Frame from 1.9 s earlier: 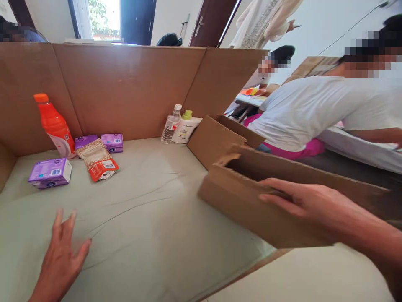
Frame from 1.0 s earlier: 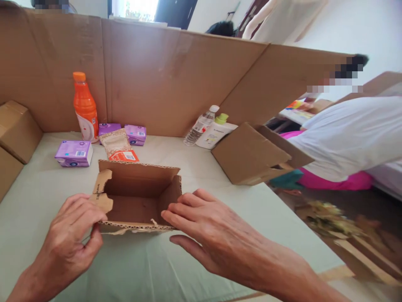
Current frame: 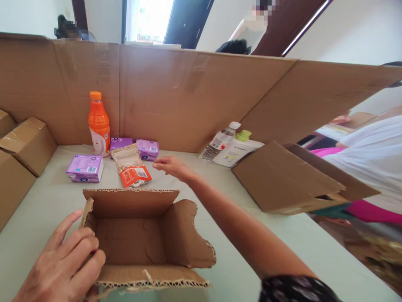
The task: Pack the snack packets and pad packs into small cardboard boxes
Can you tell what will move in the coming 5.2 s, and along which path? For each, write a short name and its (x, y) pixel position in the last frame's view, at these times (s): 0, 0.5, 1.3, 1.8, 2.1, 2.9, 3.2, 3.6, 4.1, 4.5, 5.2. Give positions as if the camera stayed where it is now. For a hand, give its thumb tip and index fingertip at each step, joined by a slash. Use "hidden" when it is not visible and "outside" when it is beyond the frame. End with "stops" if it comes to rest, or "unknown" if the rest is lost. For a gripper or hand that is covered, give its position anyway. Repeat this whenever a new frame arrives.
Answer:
red and beige snack pouch: (131, 165) (151, 164) outside outside outside outside outside outside (304, 213) (140, 229) (129, 245)
left hand: (88, 272)/(107, 263) (92, 260)/(113, 250) outside/(233, 301) outside/(194, 301) (183, 301)/(179, 268) outside/(183, 294) outside outside (124, 295)/(120, 270) (85, 275)/(96, 273) (90, 268)/(91, 234)
right hand: (149, 165)/(155, 168) (155, 164)/(159, 167) outside outside outside outside outside outside (258, 248)/(182, 206) (140, 224)/(150, 232) (201, 236)/(193, 224)

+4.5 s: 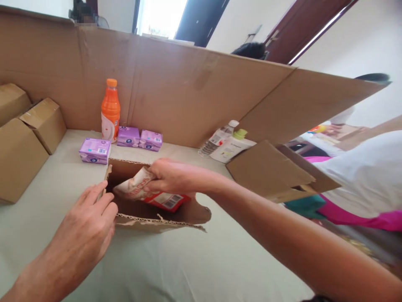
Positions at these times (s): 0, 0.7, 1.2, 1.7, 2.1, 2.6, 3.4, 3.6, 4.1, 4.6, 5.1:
small cardboard box with notched flaps: (154, 201) (150, 198) (149, 198) (148, 199) (113, 205) (34, 204) (63, 132) (64, 129) (67, 123) (67, 125) (66, 127)
red and beige snack pouch: (151, 189) (141, 200) hidden hidden hidden hidden hidden hidden hidden hidden hidden
small cardboard box with rounded flaps: (276, 172) (276, 172) (276, 172) (276, 172) (276, 172) (276, 172) (276, 172) (276, 172) (276, 172) (275, 164) (218, 181)
purple pad pack: (95, 151) (95, 151) (95, 151) (95, 151) (95, 151) (95, 151) (95, 151) (95, 151) (114, 152) (116, 150) (137, 153)
left hand: (109, 214)/(114, 218) (110, 214)/(112, 189) (113, 194)/(111, 176) (114, 194)/(126, 186) (80, 236)/(88, 211) (31, 245)/(21, 226) (66, 145)/(64, 135) (66, 142)/(64, 133) (70, 134)/(64, 119) (113, 158)/(108, 136) (137, 160)/(132, 143)
right hand: (149, 188)/(158, 192) (200, 192)/(193, 189) (190, 190)/(185, 165) (178, 224)/(171, 189) (151, 211)/(140, 185) (61, 165)/(51, 161) (70, 131)/(69, 126) (71, 136)/(73, 128) (128, 160)/(120, 151) (291, 147)/(306, 141) (258, 193)/(244, 190)

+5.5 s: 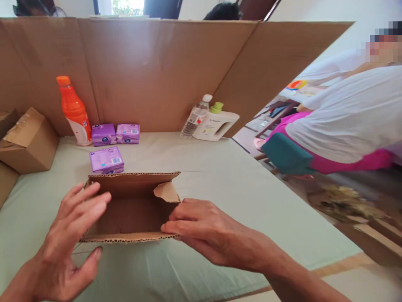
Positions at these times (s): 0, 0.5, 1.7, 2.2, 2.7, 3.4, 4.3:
small cardboard box with rounded flaps: (133, 208) (131, 215) (128, 216) (128, 218) (127, 219) (91, 224) (118, 222)
purple pad pack: (107, 161) (107, 161) (104, 165) (145, 171) (159, 149) (130, 215) (115, 212)
left hand: (92, 241)/(105, 208) (90, 249)/(108, 248) (65, 245)/(86, 250) unknown
right hand: (175, 234)/(162, 239) (137, 217)/(138, 218) (114, 176)/(102, 152) (145, 163)/(144, 164) (162, 156)/(165, 137) (142, 241)/(136, 192) (126, 221)/(121, 202)

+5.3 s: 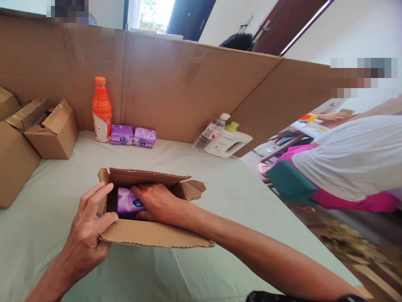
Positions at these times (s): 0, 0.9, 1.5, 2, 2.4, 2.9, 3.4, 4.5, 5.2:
small cardboard box with rounded flaps: (151, 208) (164, 213) (166, 212) (170, 197) (168, 193) (174, 192) (169, 200) (123, 199) (18, 175)
purple pad pack: (133, 201) (138, 201) (144, 204) (160, 193) (160, 193) (160, 193) (160, 193) hidden hidden
left hand: (104, 218)/(119, 222) (109, 220)/(120, 222) (112, 220)/(121, 220) (114, 220)/(129, 212) (120, 209)/(134, 198) (124, 210)/(132, 194) (124, 202)/(125, 181) (89, 226)/(96, 207) (20, 206)/(13, 186)
right hand: (141, 215)/(135, 194) (145, 214)/(139, 194) (144, 199)/(145, 188) (177, 173)/(167, 172) (215, 188)/(212, 182) (199, 198)/(185, 198) (191, 197)/(182, 184) (161, 207)/(155, 182) (60, 183)/(64, 170)

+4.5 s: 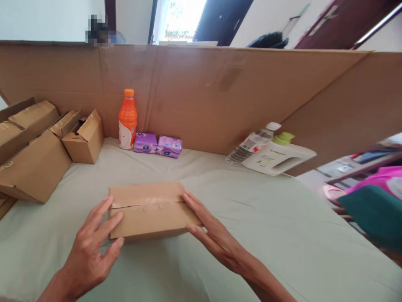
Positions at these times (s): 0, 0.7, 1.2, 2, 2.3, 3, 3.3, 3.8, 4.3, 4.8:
small cardboard box with rounded flaps: (152, 211) (55, 175) stops
left hand: (114, 233)/(122, 215) (55, 203)/(52, 185) (70, 227)/(52, 209) (101, 234)/(103, 216) (97, 230)/(98, 216) (96, 230)/(98, 218) (96, 232)/(97, 220) (81, 235)/(85, 225) (49, 196)/(20, 179) (58, 197)/(63, 189)
right hand: (189, 225)/(183, 195) (86, 184)/(89, 172) (79, 240)/(79, 216) (113, 219)/(110, 206) (111, 224)/(110, 209) (113, 224)/(111, 210) (114, 224)/(111, 211) (115, 226)/(111, 212) (117, 227)/(111, 214) (118, 219)/(111, 208)

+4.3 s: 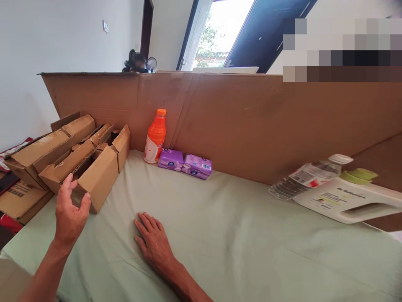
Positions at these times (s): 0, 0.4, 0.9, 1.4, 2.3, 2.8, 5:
small cardboard box with rounded flaps: (94, 176) (95, 175) (100, 177) (93, 176) (87, 182) (90, 176) (90, 176)
purple pad pack: hidden (94, 174) (94, 174) (94, 178) (110, 151) (188, 178) (188, 179)
left hand: (88, 192)/(71, 173) (95, 194)/(100, 188) (87, 191)/(102, 183) (86, 193)/(91, 188) (85, 194)/(87, 194) (108, 218)/(117, 215) (134, 166)/(129, 162)
right hand: (138, 236)/(133, 222) (141, 229)/(134, 215) (123, 191)/(107, 187) (105, 173)/(97, 170) (125, 157)/(122, 138) (195, 183)/(195, 171) unknown

